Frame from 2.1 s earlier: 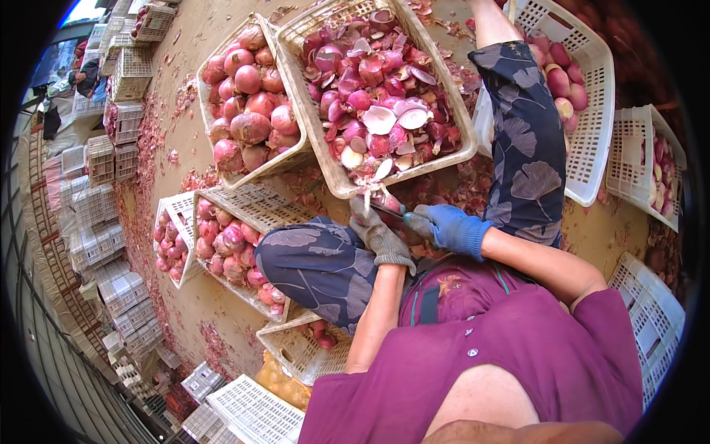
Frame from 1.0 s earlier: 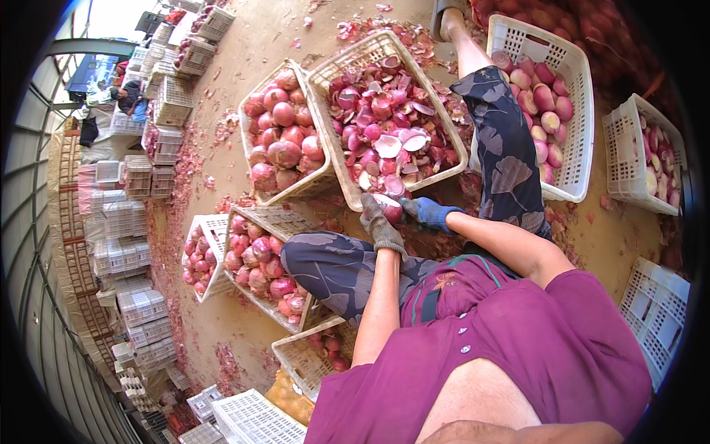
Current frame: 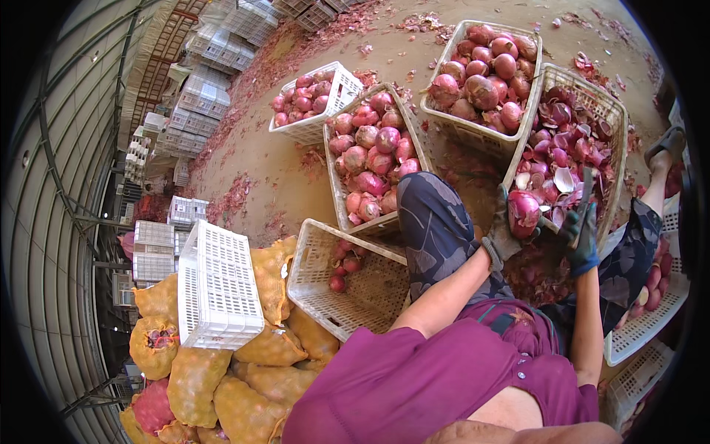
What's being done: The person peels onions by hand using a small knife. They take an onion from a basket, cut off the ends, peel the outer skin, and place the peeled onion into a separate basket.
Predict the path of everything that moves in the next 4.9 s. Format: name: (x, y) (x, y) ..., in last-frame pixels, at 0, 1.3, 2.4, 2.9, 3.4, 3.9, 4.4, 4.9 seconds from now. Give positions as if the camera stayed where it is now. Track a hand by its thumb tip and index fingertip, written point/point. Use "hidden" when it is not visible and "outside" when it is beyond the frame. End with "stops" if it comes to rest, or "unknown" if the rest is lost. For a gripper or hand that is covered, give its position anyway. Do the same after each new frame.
small knife: (586, 194) (538, 244) (529, 223) (527, 221) (536, 208) (567, 186) (588, 150) (549, 136)
large red onion: (522, 212) (521, 223) (513, 220) (517, 221) (518, 210) (525, 197) (537, 153) (534, 152)
left hand: (503, 193)/(534, 202) (517, 200)/(512, 205) (519, 206)/(505, 203) (519, 201)/(507, 200) (507, 190)/(521, 195) (519, 180)/(522, 177) (528, 123)/(543, 139) (524, 122)/(542, 139)
right hand: (586, 208)/(574, 200) (543, 257)/(532, 263) (530, 232)/(520, 244) (526, 228)/(517, 238) (538, 219)/(526, 215) (568, 205)/(552, 205) (592, 152)/(581, 143) (564, 164)/(557, 142)

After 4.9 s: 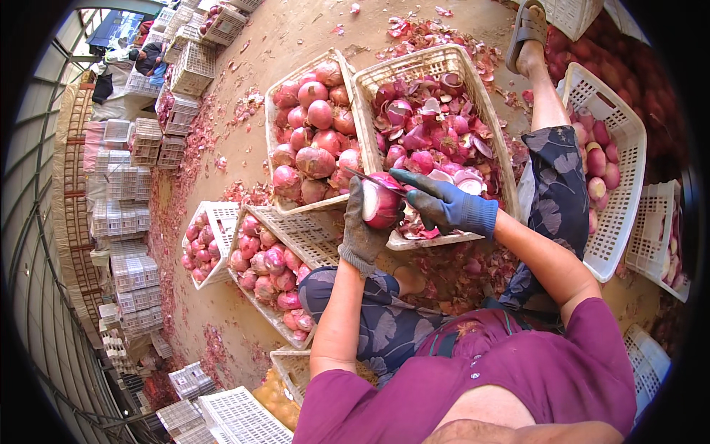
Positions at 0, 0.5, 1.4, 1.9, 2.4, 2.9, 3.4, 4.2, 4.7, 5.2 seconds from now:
small knife: (379, 183) (415, 159) (381, 208) (411, 162) (433, 128) (446, 134) (444, 159) (456, 173) hidden hidden
large red onion: (382, 201) (387, 214) (385, 202) (386, 205) (404, 214) (381, 214) (405, 208) (420, 232) (423, 197) (422, 210)
left hand: (351, 184)/(382, 177) (358, 189)/(392, 185) (357, 189)/(388, 184) (358, 191)/(389, 181) (376, 192)/(406, 188) (353, 202)/(376, 184) (379, 190)/(404, 184) (405, 212)/(422, 205) (411, 192)/(422, 180) (410, 207)/(415, 196)
right hand: (411, 202)/(395, 176) (427, 171)/(411, 158) (414, 224)/(404, 184) (422, 203)/(404, 175) (468, 167)/(454, 149) (465, 166)/(455, 144) (451, 167)/(435, 149) (452, 173)/(440, 162) (466, 148)/(458, 132) (443, 207)/(427, 186)

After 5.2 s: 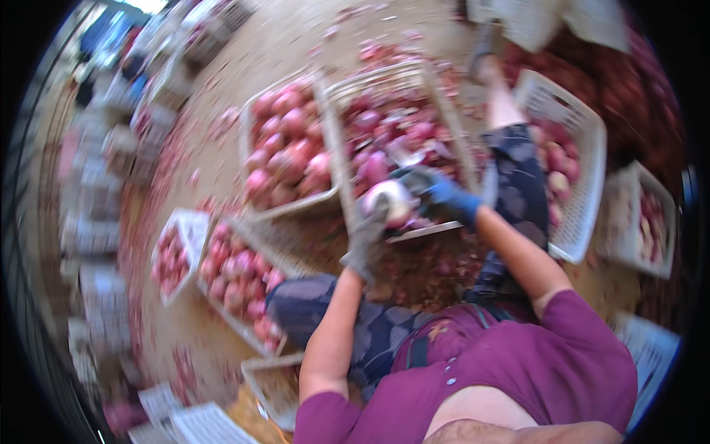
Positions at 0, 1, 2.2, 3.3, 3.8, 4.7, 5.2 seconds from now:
small knife: hidden (485, 131) (461, 183) (349, 234) (402, 215) (411, 253) (398, 242)
medium red onion: hidden hidden (302, 368) (365, 300) (386, 248) stops
left hand: (378, 200)/(382, 193) (261, 334)/(261, 313) (297, 349)/(293, 347) (354, 287)/(349, 269) (368, 240)/(385, 232) (380, 235)/(379, 244) (378, 235)/(373, 241)
right hand: (410, 202)/(394, 182) (502, 145)/(490, 129) (466, 195)/(450, 179) (401, 285)/(378, 259) (411, 246)/(407, 228) (421, 262)/(421, 271) (400, 245)/(397, 254)

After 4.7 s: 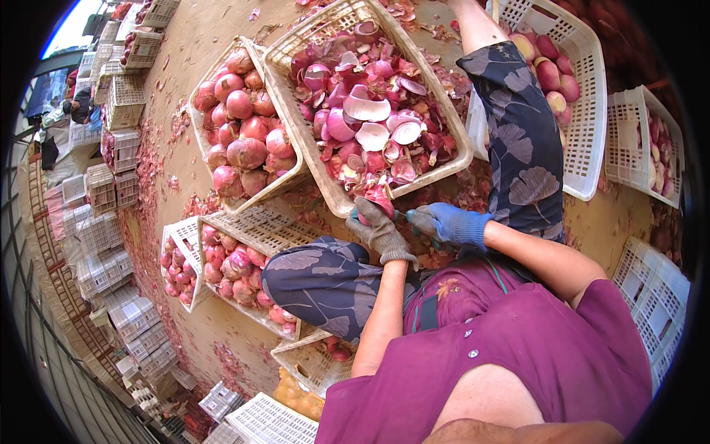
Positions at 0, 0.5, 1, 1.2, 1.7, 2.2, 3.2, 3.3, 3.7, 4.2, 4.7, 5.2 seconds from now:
small knife: (398, 213) (385, 198) (379, 197) (369, 198) (380, 211) (384, 216) (389, 184) (386, 186) (365, 183) (299, 192) (326, 177) (337, 179)
medium red onion: (376, 209) (375, 207) (369, 218) (367, 223) (364, 213) (367, 208) (357, 200) (348, 206) (268, 221) (277, 203) (270, 176) (281, 175)
left hand: (358, 203)/(363, 208) (357, 202)/(357, 204) (340, 221)/(375, 202) (336, 225)/(364, 207) (384, 215)/(333, 197) (388, 210)/(333, 194) (373, 196)/(332, 195) (368, 196)/(327, 197) (270, 236)/(256, 192) (275, 215)/(268, 177) (255, 189)/(268, 160) (291, 175)/(261, 159)
right hand: (410, 222)/(414, 229) (387, 204)/(387, 210) (387, 209)/(376, 201) (389, 207)/(379, 189) (401, 223)/(396, 217) (402, 228)/(403, 222) (393, 195)/(391, 198) (393, 196)/(391, 197) (389, 185)/(386, 216) (332, 193)/(334, 223) (360, 198)/(351, 213) (361, 195)/(354, 205)

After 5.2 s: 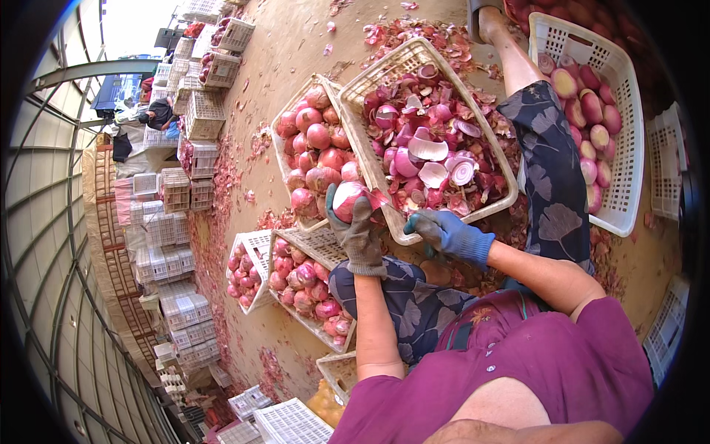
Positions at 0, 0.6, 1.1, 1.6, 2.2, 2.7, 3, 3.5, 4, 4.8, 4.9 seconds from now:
small knife: (397, 210) (406, 200) (392, 207) (399, 211) (375, 212) (389, 208) (376, 197) (380, 190) (414, 174) (433, 163) (447, 138)
medium red onion: (352, 202) (370, 197) (354, 205) (363, 206) (369, 211) (377, 220) (379, 220) (392, 212) (411, 198) (381, 193) (378, 197)
left hand: (360, 203)/(336, 188) (369, 202)/(359, 181) (361, 206)/(340, 193) (374, 206)/(351, 191) (347, 221)/(372, 197) (351, 228)/(379, 200) (354, 230)/(382, 201) (402, 215)/(392, 192) (431, 199)/(404, 184) (381, 185)/(379, 174) (376, 190)/(376, 180)
right hand: (415, 224)/(410, 233) (419, 201)/(413, 221) (414, 220)/(412, 239) (412, 213)/(411, 229) (403, 231)/(396, 199) (401, 224)/(387, 196) (408, 211)/(391, 199) (413, 210)/(402, 188) (421, 197)/(415, 172) (441, 181)/(430, 147) (462, 166)/(451, 139)

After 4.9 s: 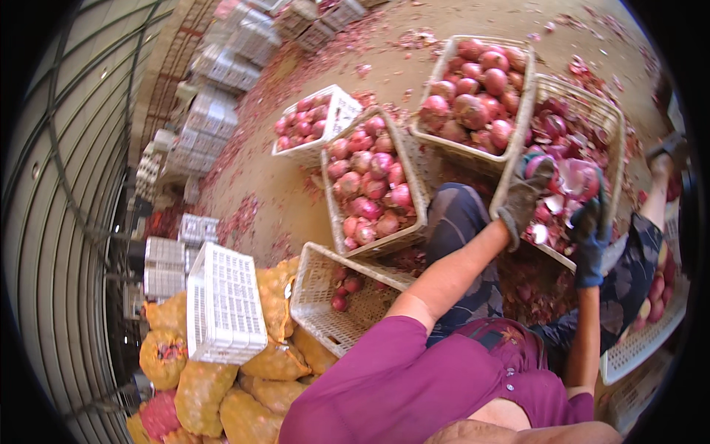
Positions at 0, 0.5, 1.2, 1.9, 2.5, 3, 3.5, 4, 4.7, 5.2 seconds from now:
small knife: (599, 191) (572, 156) (572, 167) (571, 179) (676, 269) (595, 206) (561, 258) (547, 247) (566, 181) (536, 265)
medium red onion: (539, 170) (534, 163) (549, 208) (551, 196) hidden hidden hidden hidden hidden hidden
small red onion: hidden (379, 279) (379, 279) (379, 279) (379, 279) (379, 279) (378, 288) (376, 297) (441, 218) (518, 243)
left hand: (548, 164)/(546, 158) (550, 164)/(532, 141) (553, 224)/(557, 194) (559, 196)/(551, 176) (418, 188)/(417, 168) (348, 317)/(350, 316) (403, 275)/(400, 263) (378, 295)/(378, 286) (448, 238)/(425, 194) (510, 218)/(515, 230)
right hand: (591, 217)/(599, 194) (576, 197)/(574, 167) (556, 211)/(554, 195) (573, 200)/(558, 188) (665, 270)/(669, 257) (593, 244)/(592, 224) (568, 274)/(570, 250) (541, 271)/(543, 274) (564, 185)/(557, 214) (536, 284)/(529, 293)

